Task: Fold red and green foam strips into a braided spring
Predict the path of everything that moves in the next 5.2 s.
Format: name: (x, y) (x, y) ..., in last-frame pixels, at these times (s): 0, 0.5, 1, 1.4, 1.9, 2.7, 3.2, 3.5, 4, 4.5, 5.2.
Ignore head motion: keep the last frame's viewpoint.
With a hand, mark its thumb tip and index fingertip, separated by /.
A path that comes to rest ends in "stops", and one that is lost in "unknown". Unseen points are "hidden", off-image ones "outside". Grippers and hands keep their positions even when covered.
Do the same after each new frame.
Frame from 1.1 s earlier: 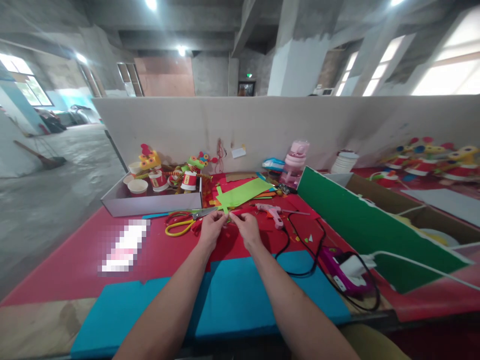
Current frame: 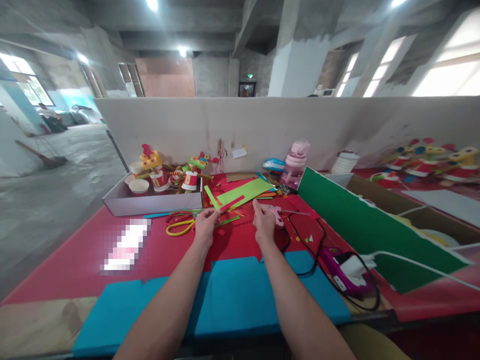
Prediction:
red and green foam strip braid: (220, 210) (218, 209) (215, 209) (213, 208) (212, 208) (211, 208) (208, 207) (208, 207) (226, 210) (247, 203) (242, 204)
left hand: (221, 211)/(219, 215) (220, 210)/(217, 214) (217, 208)/(215, 212) (215, 207)/(212, 211) (214, 207)/(211, 211) (214, 206)/(211, 211) (211, 205)/(209, 210) (211, 205)/(209, 210) (227, 211)/(226, 213) (229, 217)/(232, 203) (233, 220)/(237, 200)

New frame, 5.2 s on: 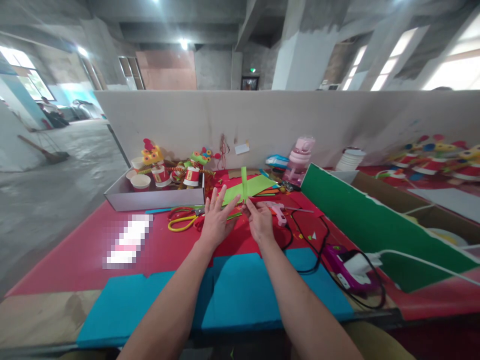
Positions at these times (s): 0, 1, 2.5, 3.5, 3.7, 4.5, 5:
red and green foam strip braid: (245, 200) (228, 207) stops
left hand: (235, 217)/(240, 197) (232, 209)/(229, 211) (232, 212)/(231, 212) (231, 209)/(229, 213) (231, 209)/(230, 214) (231, 209)/(228, 210) (230, 209)/(226, 213)
right hand: (247, 200)/(248, 202) (234, 208)/(237, 209) (233, 208)/(233, 208) (232, 209)/(233, 209) (232, 208)/(233, 208) (232, 210)/(233, 211) (228, 213)/(230, 213)

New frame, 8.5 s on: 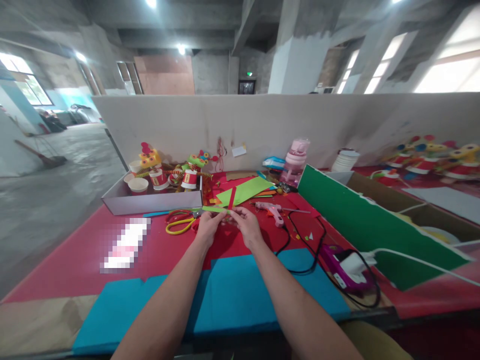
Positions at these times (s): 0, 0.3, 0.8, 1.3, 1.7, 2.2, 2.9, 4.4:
left hand: (228, 212)/(228, 213) (228, 212)/(226, 215) (226, 211)/(223, 215) (229, 212)/(224, 216) (229, 212)/(225, 216) (229, 212)/(226, 216) (210, 202)/(208, 204) (230, 211)/(228, 213)

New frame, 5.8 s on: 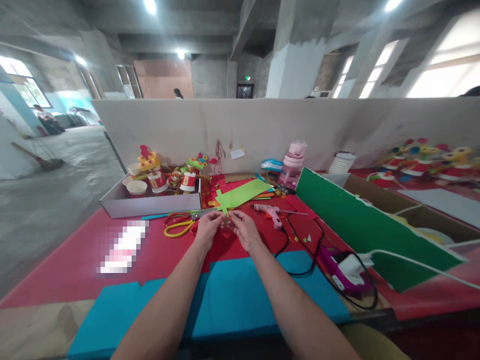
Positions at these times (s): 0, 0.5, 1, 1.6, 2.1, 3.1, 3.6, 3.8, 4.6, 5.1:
left hand: (227, 215)/(226, 217) (229, 217)/(226, 217) (229, 216)/(228, 217) (230, 215)/(228, 216) (228, 214)/(227, 215) (228, 217)/(225, 216) (228, 215)/(226, 216) (228, 215)/(226, 216) (213, 206)/(212, 209) (230, 215)/(228, 220)

